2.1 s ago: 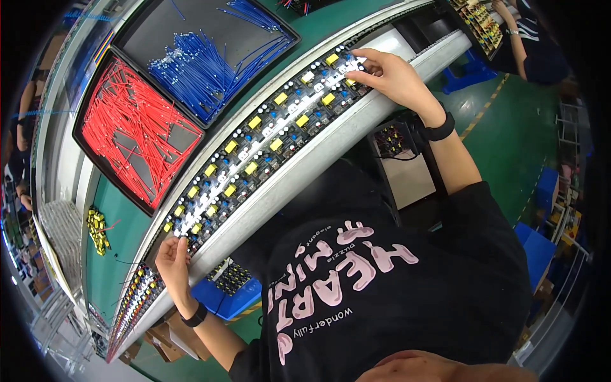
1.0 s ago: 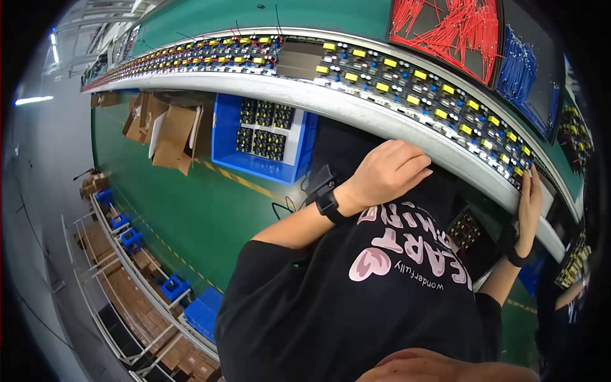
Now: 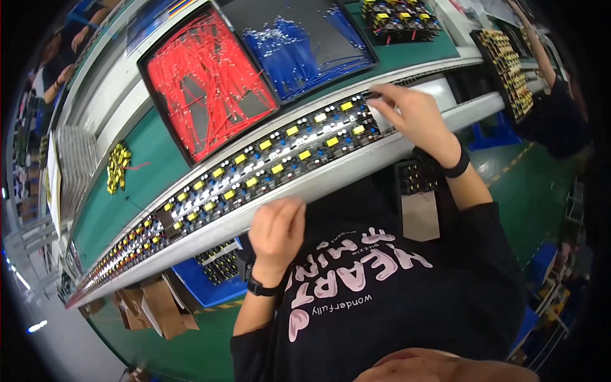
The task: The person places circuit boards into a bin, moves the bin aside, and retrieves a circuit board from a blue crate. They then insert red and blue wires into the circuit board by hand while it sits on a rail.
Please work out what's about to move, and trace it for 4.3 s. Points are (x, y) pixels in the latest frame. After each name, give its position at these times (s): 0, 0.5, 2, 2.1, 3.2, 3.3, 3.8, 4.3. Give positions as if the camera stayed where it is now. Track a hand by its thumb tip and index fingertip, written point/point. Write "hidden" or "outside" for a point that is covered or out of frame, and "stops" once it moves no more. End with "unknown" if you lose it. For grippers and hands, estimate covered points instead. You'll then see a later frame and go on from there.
red wire: hidden hidden (186, 92) (187, 87) (153, 151) (143, 189) (149, 210) (154, 227)
blue wire: hidden hidden hidden hidden (346, 45) (347, 44) (375, 51) (416, 67)
left hand: (302, 204)/(299, 198) (255, 108)/(237, 78) (197, 98)/(192, 98) (196, 97)/(190, 97) (162, 148)/(161, 143) (153, 182)/(152, 180) (166, 228)/(163, 230) (167, 224)/(165, 226)
right hand: (375, 105)/(374, 86) (328, 67)/(320, 59) (341, 53)/(341, 53) (341, 52)/(342, 52) (343, 44)/(336, 36) (344, 45)/(338, 37) (359, 49)/(357, 40) (425, 85)/(422, 76)

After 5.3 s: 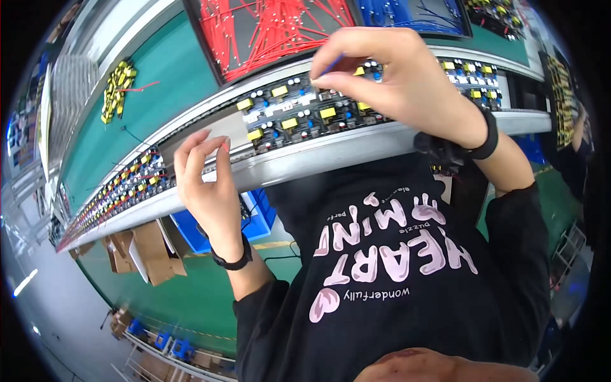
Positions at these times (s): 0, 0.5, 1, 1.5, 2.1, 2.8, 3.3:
red wire: (220, 146) (221, 123) (244, 122) (252, 119) stops
blue wire: (331, 66) (279, 66) (281, 74) (279, 74) (275, 76) (276, 89) (270, 87)
left hand: (219, 143)/(215, 139) (235, 118)/(231, 112) (257, 114)/(252, 108) (261, 112)/(257, 107) stops
right hand: (328, 80)/(325, 72) (276, 76)/(276, 67) (280, 77)/(276, 70) (279, 78)/(273, 71) (279, 80)/(275, 73) (278, 90)/(277, 83) (273, 90)/(276, 83)

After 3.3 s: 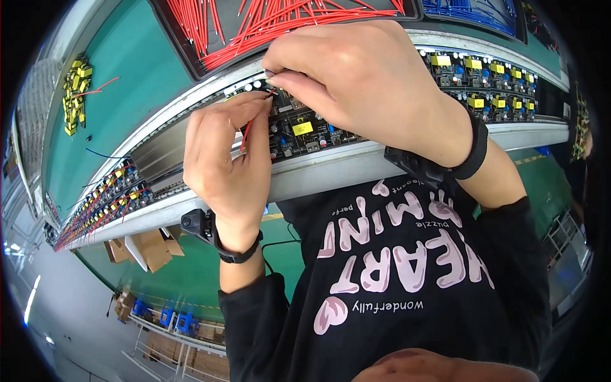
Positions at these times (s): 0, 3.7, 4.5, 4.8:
red wire: (251, 120) (251, 121) (254, 111) (258, 106)
left hand: (260, 109)/(258, 107) (239, 136)/(240, 122) (240, 133)/(242, 116) (246, 125)/(249, 112)
right hand: (279, 81)/(284, 70) outside (457, 37)/(452, 36) (454, 39)/(450, 37)

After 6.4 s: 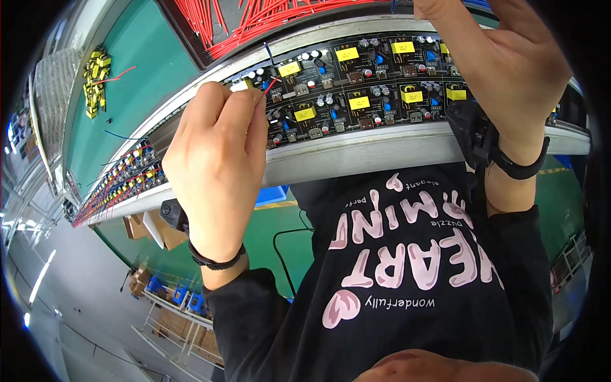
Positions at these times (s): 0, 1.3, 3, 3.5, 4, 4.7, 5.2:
red wire: (265, 92) (241, 88) stops
blue wire: (393, 7) (311, 74) (277, 95) stops
red wire: hidden hidden hidden hidden hidden (226, 4) (169, 19)
left hand: (256, 104)/(249, 103) (221, 21)/(214, 17) (281, 130)/(274, 135) (282, 133)/(279, 139) (251, 140)/(250, 127) (216, 20)/(215, 10) (177, 30)/(167, 23)
right hand: (459, 32)/(455, 26) (310, 88)/(301, 80) unknown

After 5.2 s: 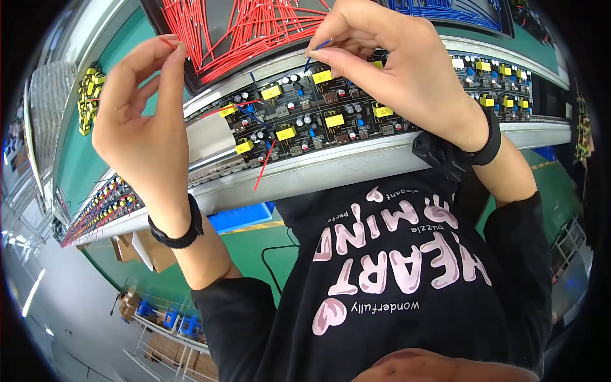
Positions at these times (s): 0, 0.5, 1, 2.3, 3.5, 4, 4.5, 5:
blue wire: (320, 47) (317, 52) (307, 71) (322, 69) (309, 73) (313, 67) (314, 80) (333, 73)
red wire: (170, 42) (278, 118) (298, 106) (302, 92) (295, 96) (308, 103) stops
left hand: (176, 53)/(166, 46) (265, 126)/(253, 136) (289, 105)/(295, 106) (285, 101)/(293, 99) (287, 103)/(300, 85) (252, 106)/(238, 79) (215, 38)/(217, 21) (239, 36)/(227, 20)
right hand: (333, 56)/(342, 46) (334, 58)/(346, 44) (329, 72)/(318, 60) (348, 62)/(351, 49) (337, 75)/(337, 63) (339, 65)/(332, 50) (339, 76)/(317, 68) (329, 73)/(308, 65)

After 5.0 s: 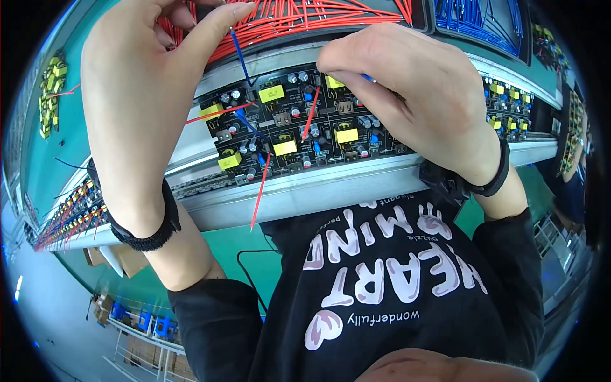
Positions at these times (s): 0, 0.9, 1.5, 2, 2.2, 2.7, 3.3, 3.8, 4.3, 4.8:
blue wire: (353, 75) (392, 32) (341, 62) (328, 75) (321, 76) stops
red wire: hidden hidden hidden hidden hidden hidden (202, 10) (156, 18) (305, 240) (319, 200)
blue wire: hidden hidden hidden hidden hidden hidden outside (430, 31) (380, 117) (371, 104)
left hand: (236, 12)/outside (246, 17)/outside (249, 21)/outside (228, 19)/(218, 5) (220, 16)/(211, 4) (241, 19)/outside (191, 9)/(190, 1) (135, 31)/(136, 19) (309, 207)/(299, 220) (328, 168)/(322, 185)
right hand: (348, 75)/(328, 62) (403, 53)/(390, 27) (386, 66)/(366, 47) (381, 85)/(351, 62) (375, 87)/(348, 62) (421, 17)/outside outside/(474, 1) unknown

